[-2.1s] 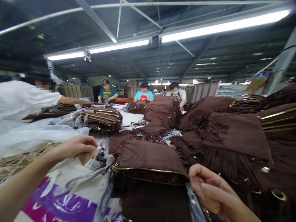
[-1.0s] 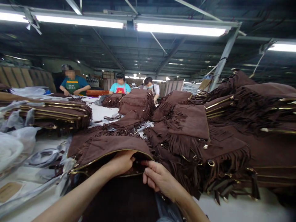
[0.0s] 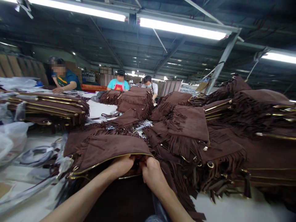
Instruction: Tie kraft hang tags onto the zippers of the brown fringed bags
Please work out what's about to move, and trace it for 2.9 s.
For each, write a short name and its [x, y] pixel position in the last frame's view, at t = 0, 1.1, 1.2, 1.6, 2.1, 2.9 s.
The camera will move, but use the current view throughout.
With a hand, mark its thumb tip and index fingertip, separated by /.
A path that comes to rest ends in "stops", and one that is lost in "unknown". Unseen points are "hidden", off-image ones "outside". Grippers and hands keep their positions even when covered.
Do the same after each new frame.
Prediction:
brown fringed bag with gold zipper: [112, 152] [107, 155] [109, 154] [110, 156] [107, 156] [109, 156]
left hand: [134, 154]/[140, 150] [146, 178]/[141, 181] [142, 177]/[138, 180] [145, 186]/[142, 188] [136, 175]/[136, 176] [138, 172]/[133, 169]
right hand: [142, 162]/[138, 162] [156, 155]/[150, 155] [156, 158]/[151, 160] [139, 167]/[137, 166] [139, 174]/[139, 174] [137, 174]/[137, 177]

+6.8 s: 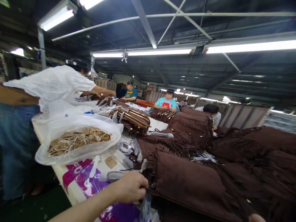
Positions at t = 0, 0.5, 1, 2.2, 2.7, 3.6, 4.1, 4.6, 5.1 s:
brown fringed bag with gold zipper: [187, 184] [184, 180] [194, 183] [178, 176] [179, 173] [164, 177] [163, 175] [162, 173] [162, 176]
kraft hang tag with white string: [111, 162] [111, 163] [168, 197] hidden hidden hidden hidden hidden hidden
left hand: [140, 190]/[143, 196] [118, 165]/[117, 169] [188, 189]/[178, 191] outside outside outside [138, 217]/outside outside outside

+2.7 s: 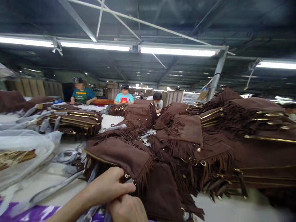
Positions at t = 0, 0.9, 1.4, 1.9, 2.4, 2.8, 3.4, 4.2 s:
brown fringed bag with gold zipper: [119, 157] [103, 167] [103, 166] [101, 164] [101, 167] [103, 167] [100, 164] [104, 160]
left hand: [133, 185]/[125, 189] [67, 221]/outside [65, 219]/outside outside outside outside [59, 205]/[57, 216] [76, 203]/[79, 210]
right hand: [106, 208]/[104, 207] [80, 211]/outside [85, 207]/[84, 219] [84, 209]/[79, 217] [82, 220]/outside [83, 215]/outside [76, 203]/[69, 212] [76, 194]/[82, 202]

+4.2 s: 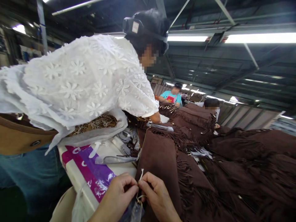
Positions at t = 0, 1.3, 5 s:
brown fringed bag with gold zipper: [158, 158] [161, 156] [155, 141]
left hand: [136, 187]/[138, 196] [132, 180]/[127, 179] [143, 160]/[145, 148]
right hand: [139, 180]/[142, 191] [166, 188]/[148, 169] unknown

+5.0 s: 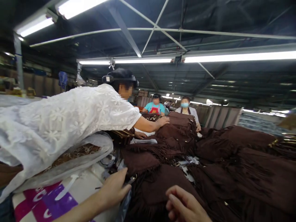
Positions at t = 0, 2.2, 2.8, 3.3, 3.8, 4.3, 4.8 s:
brown fringed bag with gold zipper: [139, 160] hidden hidden hidden hidden [151, 149] [151, 149]
kraft hang tag with white string: hidden hidden hidden hidden [110, 149] [132, 163] [155, 179]
kraft hang tag with white string: hidden hidden hidden hidden hidden [109, 206] [100, 196]
left hand: [126, 187]/[129, 172] [89, 149]/[96, 144] [89, 152]/[95, 149] [86, 149]/[91, 145] [83, 151]/[91, 147] [126, 182]/[129, 183] [104, 172]/[108, 171]

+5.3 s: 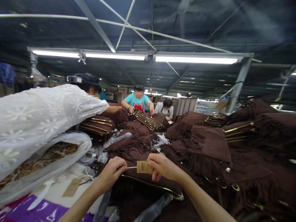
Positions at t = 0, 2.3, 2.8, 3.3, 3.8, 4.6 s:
brown fringed bag with gold zipper: [150, 176] [145, 167] [146, 165] [143, 174] [143, 180] [145, 182]
kraft hang tag with white string: [144, 167] hidden outside hidden hidden outside
left hand: [128, 165]/[126, 172] [155, 168]/[156, 171] [147, 167]/[152, 168] [166, 211]/[170, 210] outside [158, 220]/outside
right hand: [148, 163]/[149, 166] [181, 204]/[184, 220] [177, 191]/[171, 202] outside outside [171, 220]/outside

